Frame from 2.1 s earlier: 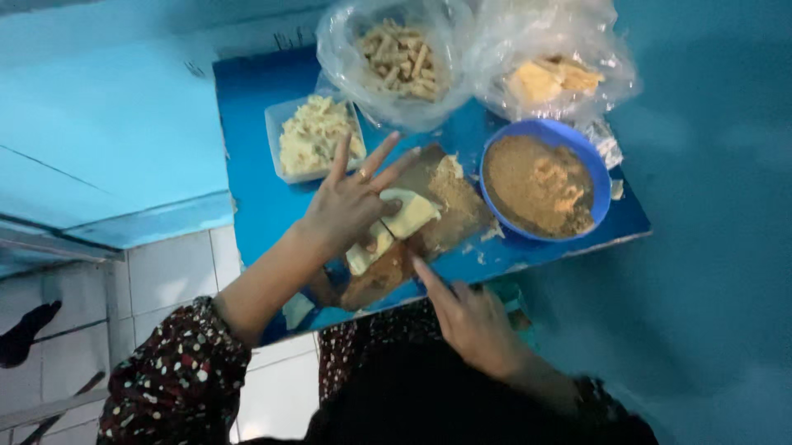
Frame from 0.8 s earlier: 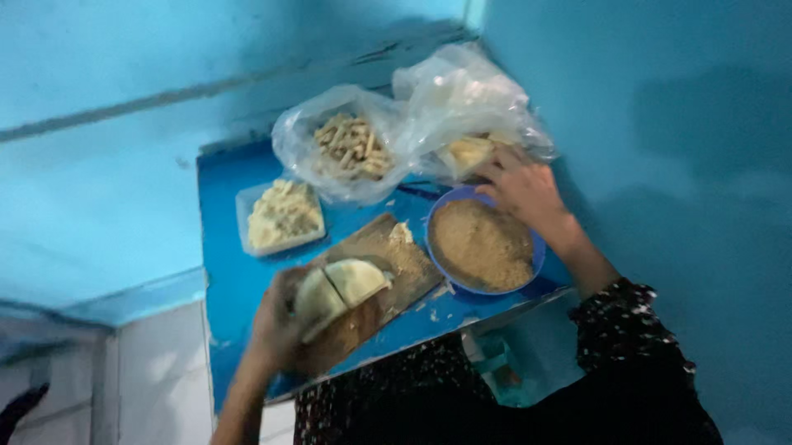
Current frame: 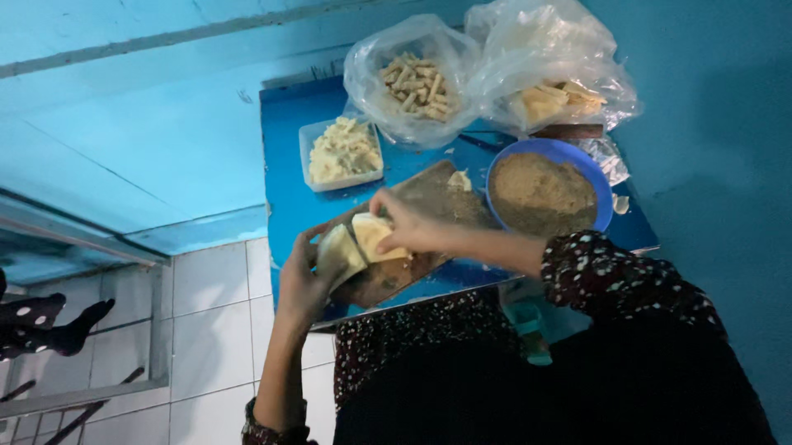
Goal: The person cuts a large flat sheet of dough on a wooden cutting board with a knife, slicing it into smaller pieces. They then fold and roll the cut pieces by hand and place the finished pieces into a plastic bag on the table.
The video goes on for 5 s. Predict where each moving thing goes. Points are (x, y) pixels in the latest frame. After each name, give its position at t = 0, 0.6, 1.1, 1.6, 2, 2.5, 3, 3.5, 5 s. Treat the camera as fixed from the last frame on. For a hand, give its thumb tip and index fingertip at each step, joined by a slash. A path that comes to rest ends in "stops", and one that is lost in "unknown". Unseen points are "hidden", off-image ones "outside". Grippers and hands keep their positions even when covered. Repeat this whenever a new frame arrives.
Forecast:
stack of cut dough sheets: (339, 255) (416, 226) (447, 229) (421, 206) (377, 227) (374, 225) (404, 206) (349, 216) (332, 245)
stack of cut dough sheets: (379, 236) (587, 92) (528, 88) (533, 97) (520, 101) stops
left hand: (343, 265)/(324, 228) (404, 234)/(412, 204) (428, 236)/(451, 206) (409, 218)/(412, 188) (371, 230)/(367, 199) (365, 251)/(347, 220) (361, 285)/(348, 248) (337, 259)/(340, 240) (326, 257)/(330, 249)
right hand: (379, 252)/(374, 211) (600, 101)/(594, 90) (534, 81)/(528, 60) (549, 82)/(534, 68) (402, 262)/(390, 244) (394, 239)/(394, 221) (420, 216)/(416, 195) (384, 229)/(379, 217) (435, 197)/(429, 187)

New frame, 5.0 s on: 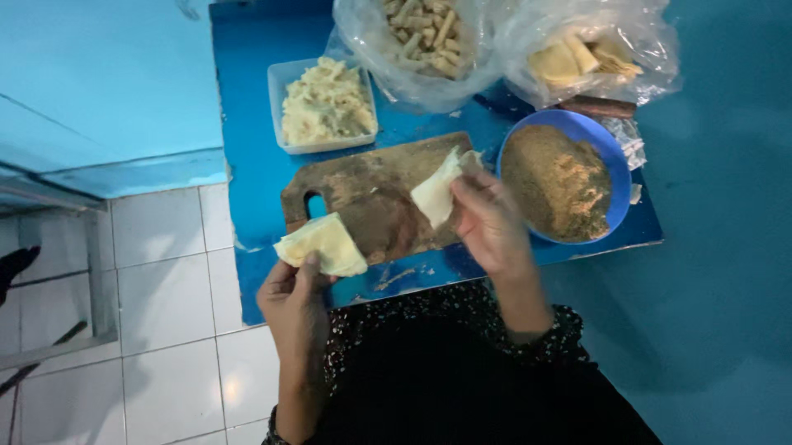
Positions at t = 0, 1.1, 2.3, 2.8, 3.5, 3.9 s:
stack of cut dough sheets: (322, 246) (347, 244) (291, 262) (294, 268) stops
thin dough wrapper: (439, 189) (377, 200) stops
thin dough wrapper: hidden (370, 263) (370, 223) (381, 222) stops
left hand: (311, 254)/(314, 241) (335, 266)/(344, 259) (264, 282)/(246, 247) (368, 120)/(410, 66) (370, 105)/(421, 56) (406, 143)/(401, 139)
right hand: (452, 187)/(444, 174) (365, 262)/(363, 252) (387, 255)/(367, 237) (436, 125)/(430, 94) (430, 148)/(408, 117) (480, 132)/(475, 126)

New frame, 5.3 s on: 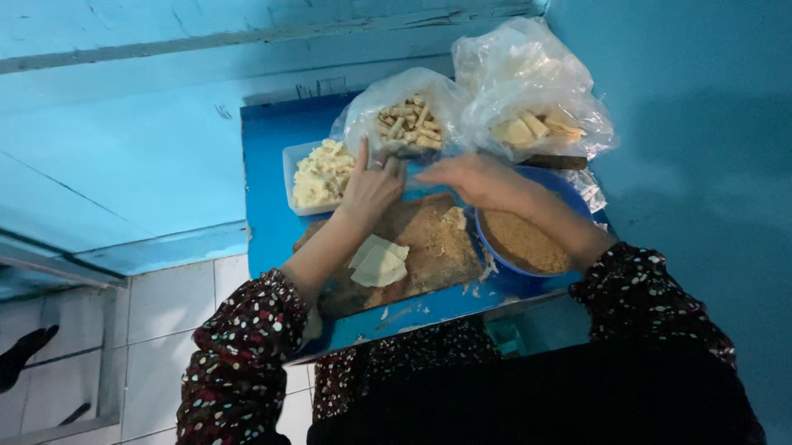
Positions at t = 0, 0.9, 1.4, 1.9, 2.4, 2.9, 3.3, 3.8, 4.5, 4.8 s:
small dough roll: hidden hidden hidden hidden hidden hidden hidden hidden (416, 120) (409, 232)
left hand: (396, 172)/(400, 156) (312, 278)/(334, 248) (242, 334)/(246, 305) (239, 350)/(239, 323) (238, 356)/(240, 331) (231, 361)/(232, 335) (228, 369)/(230, 344) (224, 378)/(226, 354) (232, 361)/(230, 337) (392, 288)/(371, 253)
right hand: (456, 186)/(420, 180) (394, 137)/(385, 119) (392, 117)/(381, 112) (426, 102)/(416, 100) (407, 100)/(406, 98) (409, 114)/(411, 114) (408, 95)/(399, 93) (414, 108)/(415, 110) (401, 121)/(410, 114) (399, 247)/(404, 239)

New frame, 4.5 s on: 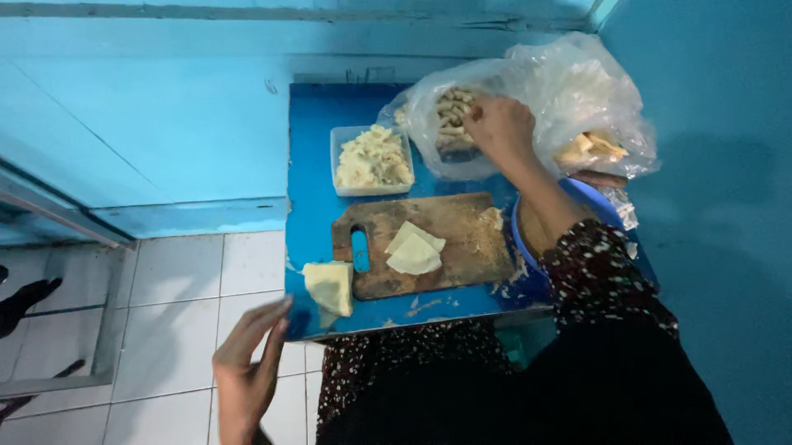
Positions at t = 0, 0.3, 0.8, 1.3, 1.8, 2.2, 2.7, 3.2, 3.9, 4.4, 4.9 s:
small dough roll: (469, 117) (455, 224) (453, 271) (464, 276) (454, 274) (455, 278) (437, 271) (462, 191) (482, 145) stops
left hand: (288, 322)/(288, 299) (455, 271)/(444, 233) (457, 286)/(454, 271) (466, 283)/(470, 267) (458, 278)/(459, 264) (460, 280)/(465, 266) (441, 274)/(432, 257) (394, 262)/(386, 243) (402, 270)/(395, 262) (397, 260)/(391, 249) (399, 261)/(391, 250)
right hand: (465, 114)/(474, 109) (457, 234)/(462, 227) (474, 261)/(463, 260) (480, 273)/(471, 270) (469, 273)/(460, 269) (471, 275)/(464, 272) (465, 279)/(459, 255) (478, 190)/(477, 177) (419, 192)/(418, 183) (416, 201)/(412, 195) (437, 231)/(398, 215)

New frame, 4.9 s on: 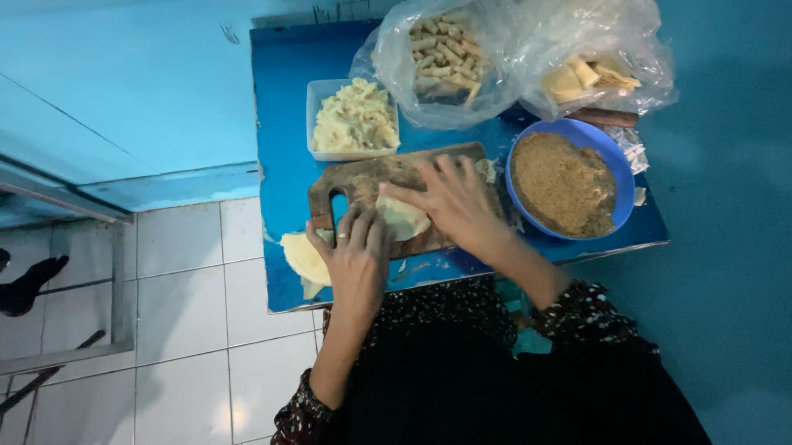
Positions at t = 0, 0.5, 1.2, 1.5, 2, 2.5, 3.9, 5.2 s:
right hand: (425, 198)/(381, 184) (547, 187)/(540, 152) (524, 186)/(537, 168) (408, 219)/(411, 203) (498, 198)/(504, 180) (501, 197)/(506, 179) (418, 222)/(422, 208) (415, 227)/(415, 219)

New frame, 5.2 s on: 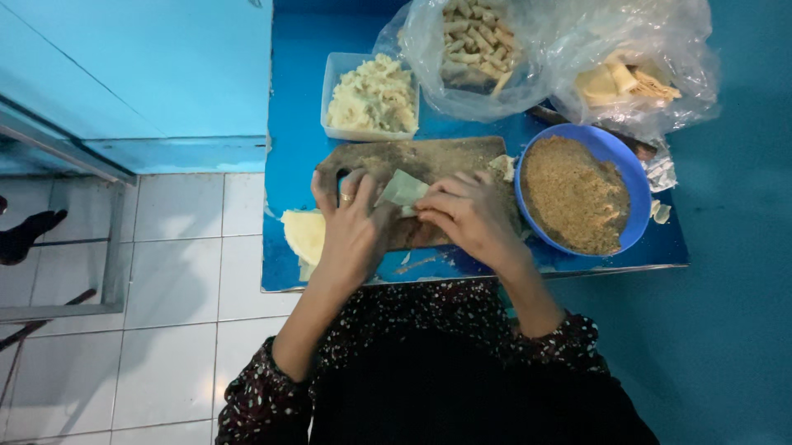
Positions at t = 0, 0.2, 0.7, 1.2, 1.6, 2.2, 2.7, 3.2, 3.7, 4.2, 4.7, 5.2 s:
thin dough wrapper: (407, 208) (406, 204) (404, 204) (403, 204) (400, 190) (396, 180) (396, 181) (463, 89) hidden hidden hidden hidden
left hand: (388, 220)/(391, 207) (392, 208)/(390, 202) (393, 216)/(393, 204) (386, 213)/(392, 196) (388, 201)/(392, 195) (377, 232)/(387, 207) (381, 236)/(386, 209) (380, 234)/(385, 216) (374, 209)/(364, 202) (385, 208)/(378, 205) (381, 204)/(376, 204) (394, 199)/(397, 180)
right hand: (421, 218)/(421, 209) (415, 203)/(419, 197) (419, 212)/(414, 202) (417, 204)/(413, 197) (415, 202)/(415, 187) (397, 175)/(407, 162) (395, 164)/(402, 158) (462, 97)/(475, 84) (548, 200)/(544, 170) (540, 195)/(549, 182) (413, 201)/(406, 178) (432, 178)/(441, 171)

